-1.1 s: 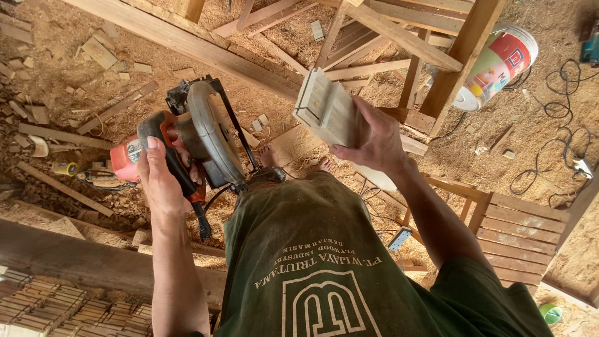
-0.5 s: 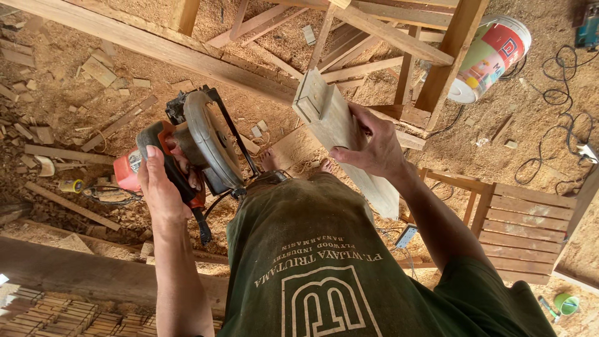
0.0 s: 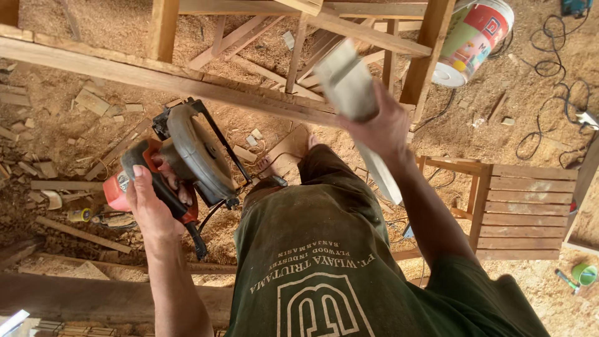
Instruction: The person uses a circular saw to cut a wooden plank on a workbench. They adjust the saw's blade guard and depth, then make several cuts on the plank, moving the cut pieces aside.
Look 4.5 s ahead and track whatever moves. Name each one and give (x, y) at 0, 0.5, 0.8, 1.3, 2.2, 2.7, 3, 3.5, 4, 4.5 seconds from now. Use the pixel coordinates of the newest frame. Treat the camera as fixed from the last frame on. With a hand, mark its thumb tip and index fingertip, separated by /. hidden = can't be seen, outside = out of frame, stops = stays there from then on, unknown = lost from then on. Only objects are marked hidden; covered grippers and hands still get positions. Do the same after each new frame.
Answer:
red and grey circular saw: (183, 164) (229, 114) (272, 78) (300, 68) (327, 70) (325, 73) (323, 67) (318, 63) (321, 60) (325, 41)
pale wooden plank with tenon: (363, 117) (395, 86) (396, 72) stops
left hand: (134, 166)/(157, 155) (207, 116)/(207, 103) (254, 85)/(253, 72) (286, 60)/(288, 61) (287, 79)/(288, 81) (286, 79)/(286, 82) (282, 80)/(283, 88) (273, 89)/(275, 92) (272, 76)/(282, 89) (296, 62)/(288, 46)
right hand: (346, 112)/(373, 78) (380, 56)/(413, 45) (353, 113)/(360, 111) (341, 124)/(344, 129) (379, 87)/(384, 99) (376, 75)/(383, 87) (374, 74)/(381, 89) (367, 75)/(378, 81) (364, 63)/(378, 75) (371, 60)/(374, 64)

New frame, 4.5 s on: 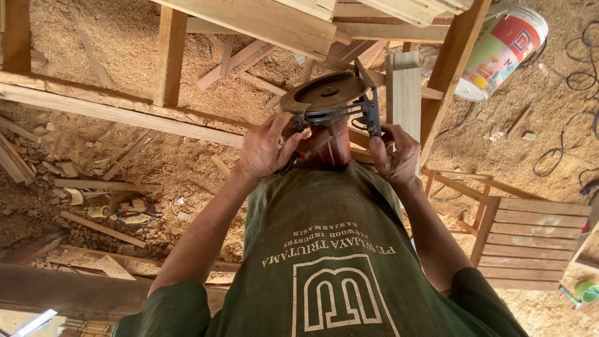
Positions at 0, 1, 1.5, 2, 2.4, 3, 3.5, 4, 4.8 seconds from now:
right hand: (373, 134)/(378, 131) (387, 135)/(387, 134) (386, 139)/(384, 130) (381, 139)/(383, 132) (379, 139)/(383, 132) (376, 140)/(379, 133) (374, 137)/(377, 127) stops

